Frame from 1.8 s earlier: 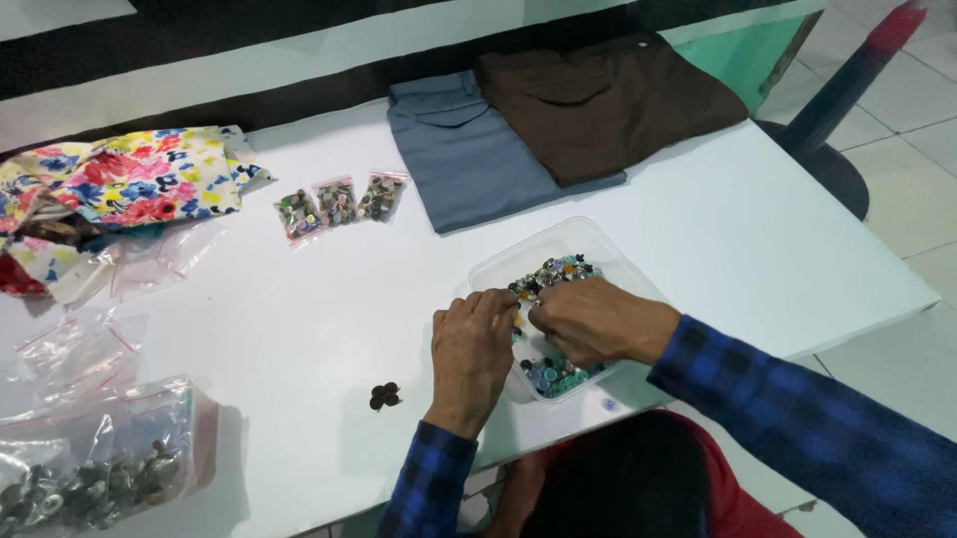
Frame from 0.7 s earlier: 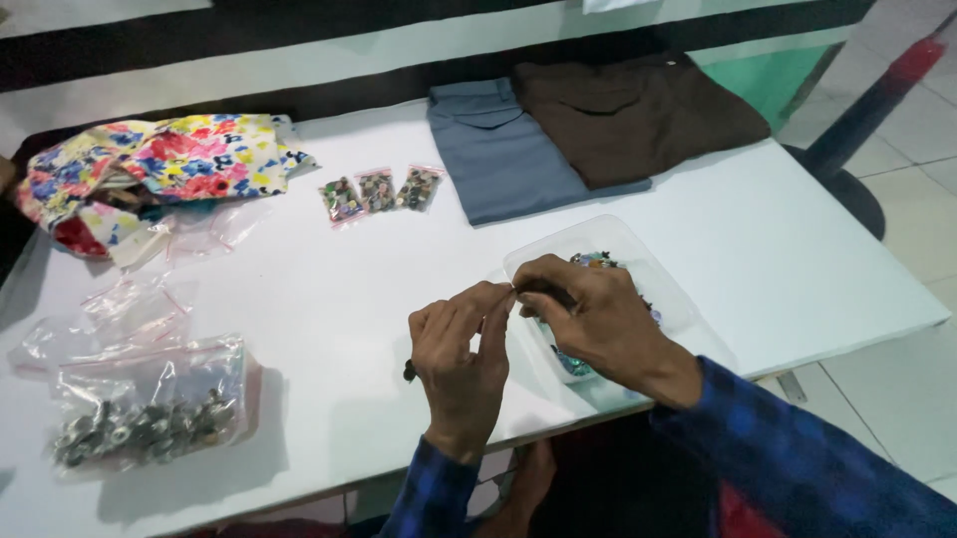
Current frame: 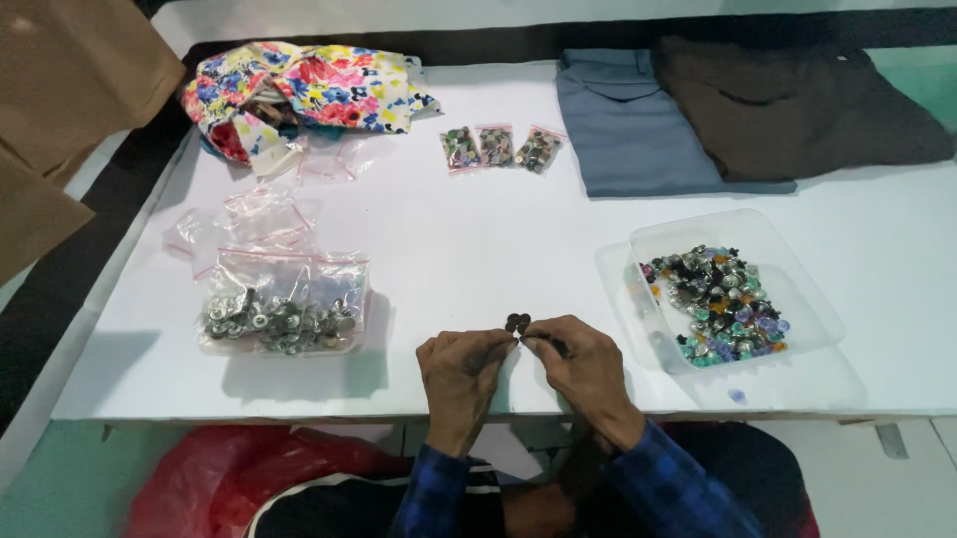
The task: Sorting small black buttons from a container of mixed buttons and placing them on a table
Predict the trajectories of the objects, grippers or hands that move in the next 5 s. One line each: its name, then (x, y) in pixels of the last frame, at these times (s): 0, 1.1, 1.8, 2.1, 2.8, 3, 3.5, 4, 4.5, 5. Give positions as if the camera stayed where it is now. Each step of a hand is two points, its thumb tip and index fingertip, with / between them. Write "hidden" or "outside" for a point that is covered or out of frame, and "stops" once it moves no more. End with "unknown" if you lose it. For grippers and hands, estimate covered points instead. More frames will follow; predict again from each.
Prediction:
left hand: (506, 348)/(511, 340) (516, 351)/(510, 326) (674, 298)/(677, 296) (678, 298)/(680, 296) (669, 292)/(677, 281) (681, 295)/(687, 276) (676, 287)/(679, 272) (669, 285)/(680, 270) (671, 288)/(687, 275) (669, 288)/(685, 277)
right hand: (533, 341)/(526, 334) (672, 335)/(679, 308) (712, 329)/(676, 327) (711, 337)/(678, 346) (684, 271)/(678, 264) (691, 276)/(682, 285) (690, 323)/(687, 316) (705, 281)/(684, 282) (708, 268)/(684, 271) (706, 287)/(691, 286)

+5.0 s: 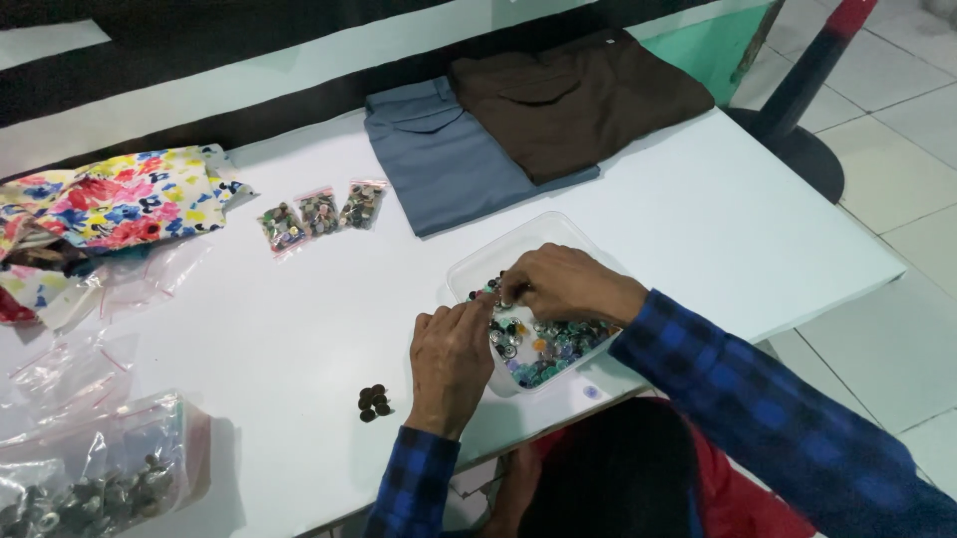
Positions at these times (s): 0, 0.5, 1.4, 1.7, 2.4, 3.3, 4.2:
small black button: hidden hidden (485, 302) (381, 401) (359, 434) (358, 435) hidden
small black button: hidden hidden (489, 294) (414, 407) (370, 435) (374, 427) hidden
left hand: (484, 314)/(495, 298) (487, 314)/(496, 299) (480, 311)/(490, 304) (376, 406)/(378, 400) (360, 444)/(353, 437) (359, 448)/(350, 439) (269, 391)/(233, 364)
right hand: (518, 301)/(510, 301) (535, 306)/(528, 311) (497, 299)/(482, 294) (426, 399)/(406, 393) (379, 433)/(371, 425) (381, 436)/(377, 410) (278, 374)/(273, 366)

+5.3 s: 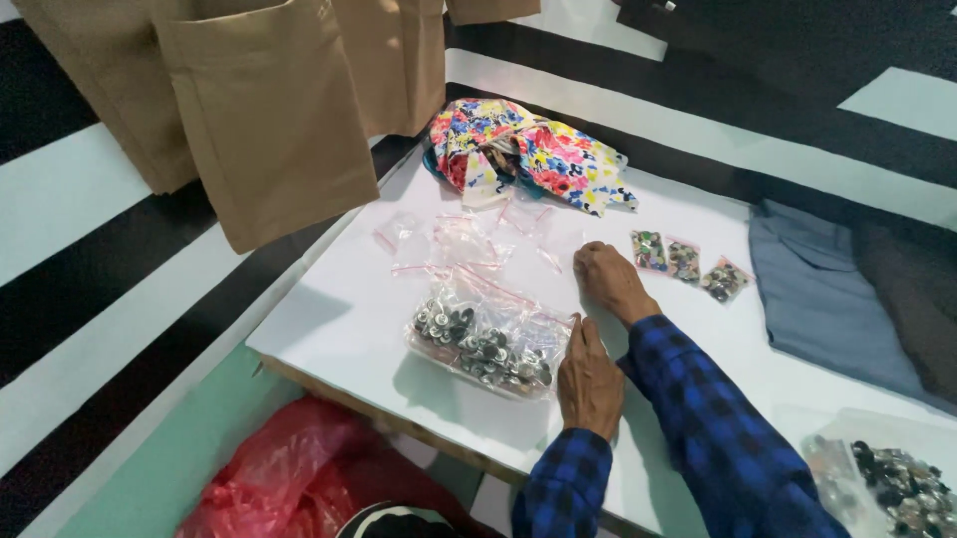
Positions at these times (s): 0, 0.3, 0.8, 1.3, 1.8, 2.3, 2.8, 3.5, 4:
small clear zip bag: (565, 260) (594, 303) (678, 352) (729, 372) (766, 402) (758, 447) (792, 451) (776, 469) (806, 489)
left hand: (603, 359)/(591, 320) (608, 344)/(597, 316) (647, 347)/(648, 344) (691, 374)/(682, 367) (725, 429)/(734, 421) (722, 431)/(728, 432) (732, 449)/(735, 444) (715, 448)/(712, 444) (769, 512)/(751, 481)
right hand: (579, 266)/(576, 261) (610, 308)/(610, 298) (691, 340)/(683, 340) (730, 340)/(724, 331) (733, 419)/(733, 399) (750, 457)/(744, 428) (767, 454)/(768, 449) (772, 486)/(752, 475) (784, 493)/(777, 486)

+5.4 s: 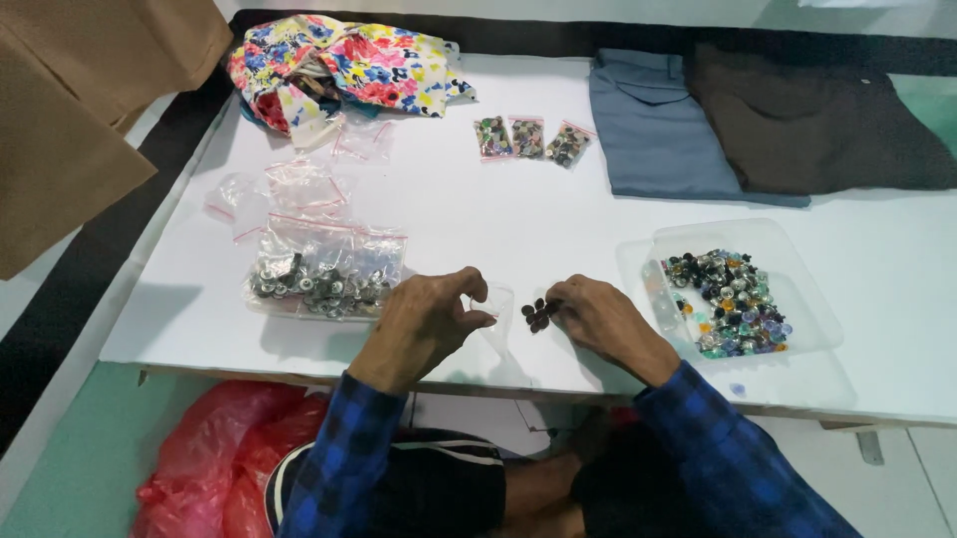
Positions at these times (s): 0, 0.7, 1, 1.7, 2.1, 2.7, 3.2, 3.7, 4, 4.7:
small clear zip bag: (492, 311) (498, 300) (511, 294) (494, 301) (498, 296) (502, 291) (489, 294) (492, 297) (496, 303) (485, 302)
left hand: (486, 321)/(480, 299) (494, 311)/(489, 283) (510, 312)/(507, 271) (484, 307)/(481, 268) (490, 307)/(489, 266) (498, 305)/(494, 261) (477, 302)/(474, 261) (482, 303)/(480, 263) (488, 306)/(488, 265) (475, 306)/(478, 268)
right hand: (557, 316)/(546, 301) (569, 294)/(561, 278) (527, 289)/(518, 276) (550, 307)/(537, 305) (553, 310)/(532, 303) (532, 273)/(517, 255) (546, 317)/(539, 303) (549, 317)/(541, 307) (517, 284)/(504, 271) (522, 321)/(509, 303)

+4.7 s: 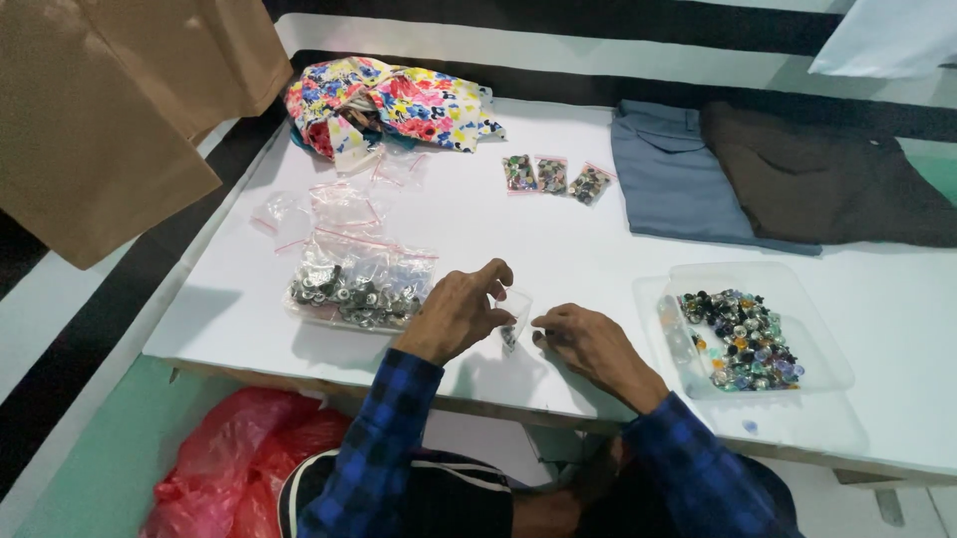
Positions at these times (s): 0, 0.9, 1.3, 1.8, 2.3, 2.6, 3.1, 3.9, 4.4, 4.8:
small clear zip bag: (513, 320) (516, 323) (520, 316) (527, 319) (519, 326) (530, 320) (480, 286) (406, 270) (386, 268) (389, 266)
small black button: (538, 333) (518, 299) hidden hidden hidden hidden hidden hidden hidden hidden
left hand: (504, 323)/(508, 287) (511, 325)/(514, 286) (514, 323)/(507, 284) (534, 307)/(522, 292) (528, 292)/(518, 295) (535, 301)/(521, 289) (475, 306)/(450, 298) (408, 284)/(368, 274) (409, 281)/(372, 263) (411, 281)/(372, 258)
right hand: (546, 341)/(533, 324) (524, 303)/(512, 282) (517, 339)/(534, 262) (549, 321)/(535, 263) (537, 297)/(525, 291) (545, 289)/(533, 283) (498, 256)/(493, 250) (419, 248)/(421, 244) (405, 249)/(393, 233) (401, 253)/(395, 231)

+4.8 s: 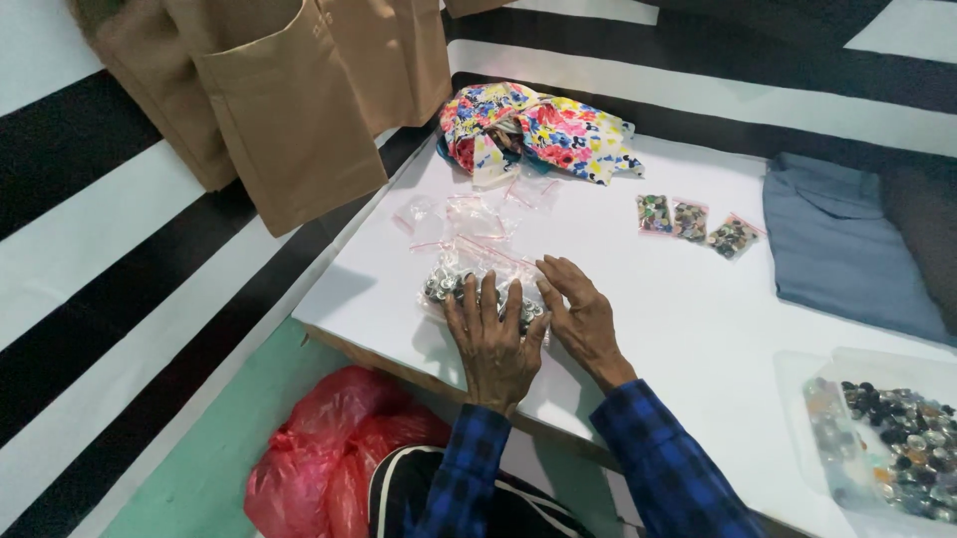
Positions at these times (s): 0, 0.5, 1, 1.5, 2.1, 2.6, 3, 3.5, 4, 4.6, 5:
small clear zip bag: (522, 293) (533, 316) stops
clear plastic tub of mixed buttons: (900, 439) (900, 439) (900, 439) (900, 439) (900, 439) (900, 439) (918, 459) (896, 456) (898, 474) (921, 479) (908, 474)
left hand: (552, 315)/(516, 284) (553, 315)/(517, 284) (577, 333)/(554, 311) (635, 372)/(629, 343) (667, 369)/(667, 350) (876, 442)/(883, 422) (837, 429)/(877, 428) (843, 417)/(843, 419) (852, 440)/(843, 439) (879, 442)/(901, 431) (882, 438)/(898, 433)
right hand: (539, 283)/(537, 260) (538, 289)/(538, 260) (590, 290)/(590, 271) (660, 325)/(651, 320) (711, 363)/(704, 339) (952, 461)/(941, 449) (940, 450)/(917, 421) (922, 456)/(901, 437) (913, 484)/(896, 476) (932, 470)/(914, 447) (914, 482)/(894, 458)

